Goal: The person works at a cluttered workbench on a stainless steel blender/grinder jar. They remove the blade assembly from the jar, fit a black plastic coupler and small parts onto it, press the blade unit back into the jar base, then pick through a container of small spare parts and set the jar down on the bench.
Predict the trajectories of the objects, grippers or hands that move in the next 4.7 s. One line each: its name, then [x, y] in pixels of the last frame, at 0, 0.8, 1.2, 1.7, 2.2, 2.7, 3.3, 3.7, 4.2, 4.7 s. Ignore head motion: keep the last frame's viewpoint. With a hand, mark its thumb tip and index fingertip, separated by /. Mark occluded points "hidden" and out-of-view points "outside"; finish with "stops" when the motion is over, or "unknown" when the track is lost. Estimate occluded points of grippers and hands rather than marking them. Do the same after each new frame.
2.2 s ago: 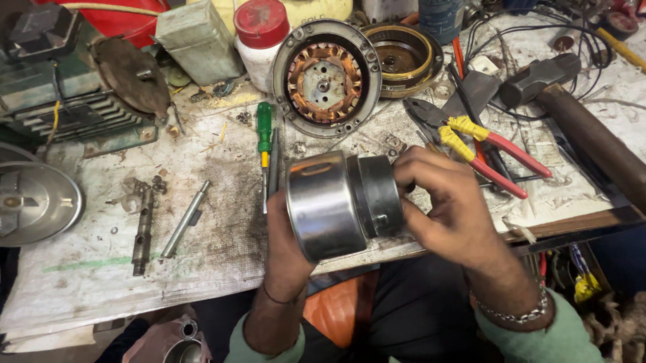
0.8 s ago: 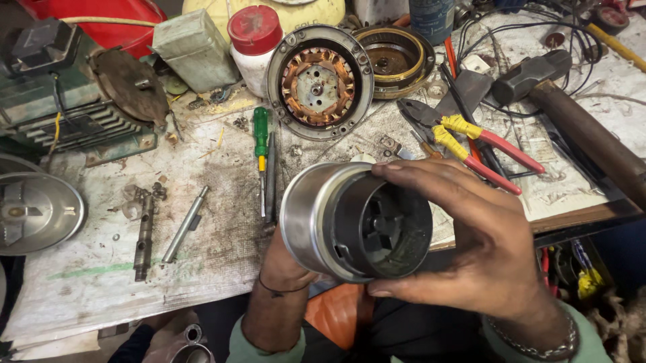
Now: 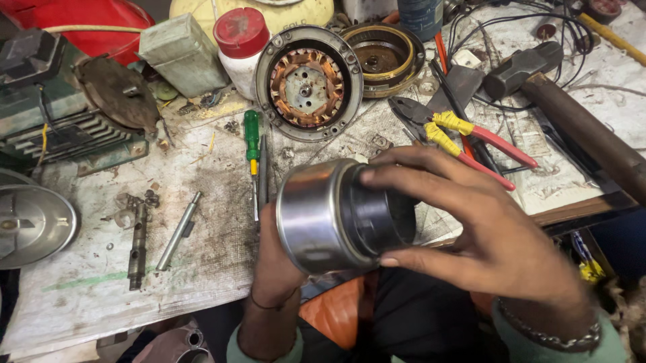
stainless steel grinder jar with black base: [341, 217] [343, 213] [345, 209] [353, 187] [402, 196] [402, 194] [387, 195] [377, 190] [376, 193] [379, 201]
left hand: [347, 251]/[329, 180] [341, 243]/[329, 195] [355, 235]/[343, 206] [337, 221]/[318, 171] [401, 269]/[320, 176] [402, 268]/[314, 176] [403, 271]/[312, 163] [400, 274]/[304, 160] [400, 278]/[304, 162] [398, 264]/[321, 168]
right hand: [390, 271]/[369, 181] [393, 254]/[378, 155] [401, 198]/[384, 173] [408, 197]/[399, 137] [415, 163]/[381, 157] [428, 155]/[388, 152] [406, 160]/[364, 167] [406, 162]/[360, 171] [395, 162]/[364, 164] [416, 170]/[403, 123]

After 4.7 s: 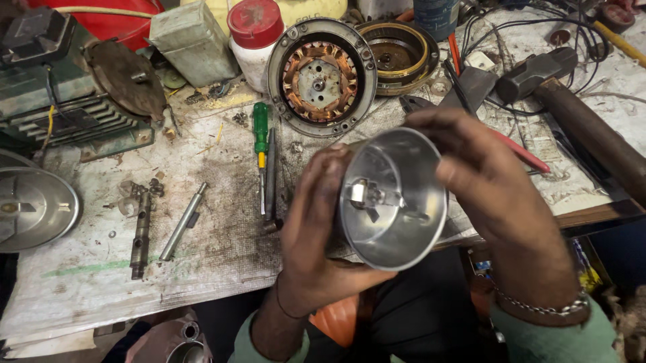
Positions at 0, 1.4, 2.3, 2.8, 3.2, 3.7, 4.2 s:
stainless steel grinder jar with black base: [390, 199] [407, 241] [407, 233] [402, 220] [394, 219] [395, 216] [351, 178]
left hand: [405, 263]/[336, 162] [410, 291]/[371, 222] [417, 280]/[373, 194] [425, 262]/[383, 183] [405, 265]/[369, 170] [416, 261]/[384, 167] [378, 228]/[312, 142]
right hand: [429, 168]/[416, 122] [417, 240]/[496, 177] [400, 260]/[398, 205] [395, 219]/[415, 213] [396, 251]/[382, 191] [387, 218]/[401, 196] [632, 208]/[611, 217]

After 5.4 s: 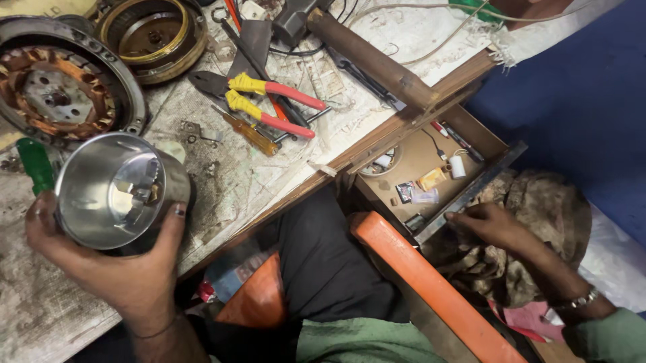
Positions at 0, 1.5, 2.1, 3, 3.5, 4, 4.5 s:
stainless steel grinder jar with black base: [119, 194] [101, 203] [81, 214] stops
round translucent plastic container of spare parts: [378, 161] [488, 174] [440, 203] [319, 159] [326, 172] [325, 170] [323, 176]
wooden workbench drawer: [434, 173] [420, 162] [420, 162] hidden hidden hidden hidden
left hand: [178, 214]/[51, 209] [187, 206]/[122, 229] [371, 283]/[291, 215] [291, 241]/[230, 160] [298, 257]/[246, 173] [296, 261]/[237, 178] [292, 260]/[236, 178]
right hand: [449, 216]/[459, 225] [485, 178]/[469, 160] [499, 193]/[479, 155] [285, 226]/[258, 183] [312, 221]/[312, 200] [310, 243]/[295, 204] [342, 228]/[313, 208]

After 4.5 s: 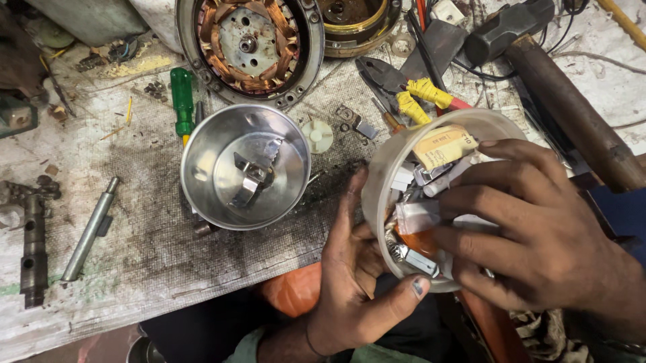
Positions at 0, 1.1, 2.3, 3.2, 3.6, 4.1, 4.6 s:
round translucent plastic container of spare parts: [444, 200] [441, 202] [444, 203] [446, 208] [442, 206] [426, 197] [432, 206]
left hand: [414, 282]/[359, 171] [405, 274]/[359, 168] [405, 270]/[361, 166] [395, 270]/[372, 165] [393, 271]/[367, 164] [380, 262]/[360, 159] [382, 267]/[363, 164]
right hand: [453, 261]/[437, 232] [440, 238]/[432, 187] [455, 231]/[432, 189] [424, 245]/[411, 185] [429, 279]/[394, 202] [426, 268]/[398, 228] [435, 269]/[398, 197]

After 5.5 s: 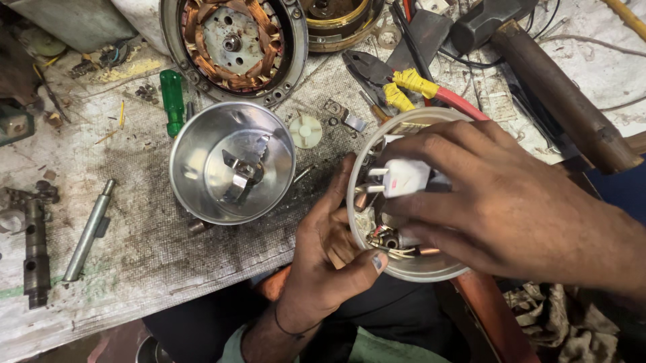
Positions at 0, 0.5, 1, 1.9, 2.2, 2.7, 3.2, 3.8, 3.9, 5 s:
round translucent plastic container of spare parts: [424, 195] [424, 202] [422, 202] [452, 216] [459, 223] [454, 209] [454, 215] [446, 209] [447, 209] [437, 220]
left hand: [378, 257]/[350, 156] [370, 261]/[367, 163] [369, 263]/[361, 159] [381, 264]/[387, 186] [408, 304]/[404, 197] [423, 296]/[400, 196] [434, 309]/[385, 202] [423, 296]/[391, 202] [421, 295]/[389, 200] [405, 301]/[379, 183]
right hand: [421, 256]/[407, 222] [436, 268]/[390, 205] [404, 230]/[390, 198] [462, 311]/[471, 309] [452, 318]/[481, 219] [454, 291]/[491, 236] [443, 284]/[412, 230] [439, 253]/[447, 213] [440, 251]/[450, 214] [445, 262]/[452, 241]

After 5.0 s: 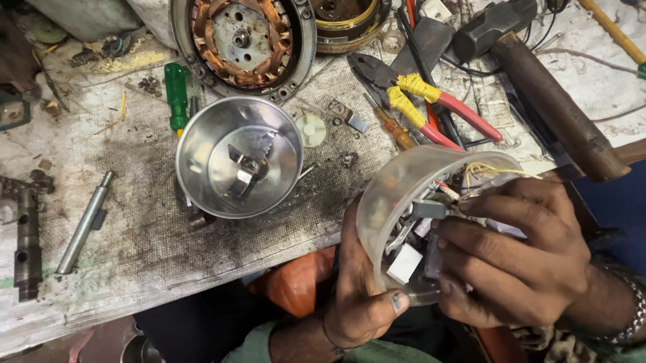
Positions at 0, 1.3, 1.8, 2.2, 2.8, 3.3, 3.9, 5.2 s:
round translucent plastic container of spare parts: [436, 222] [427, 227] [440, 218] [442, 216] [436, 211] [434, 219] [436, 218] [511, 263]
left hand: [404, 300]/[378, 184] [379, 286]/[401, 207] [397, 295]/[398, 180] [396, 293]/[396, 180] [403, 291]/[389, 180] [404, 302]/[380, 191] [406, 299]/[383, 189] [479, 303]/[474, 237]
right hand: [443, 262]/[450, 242] [435, 263]/[449, 242] [460, 263]/[443, 230] [448, 261]/[421, 198] [436, 237]/[447, 197] [448, 258]/[467, 243] [461, 257]/[471, 236] [568, 240]/[538, 224]

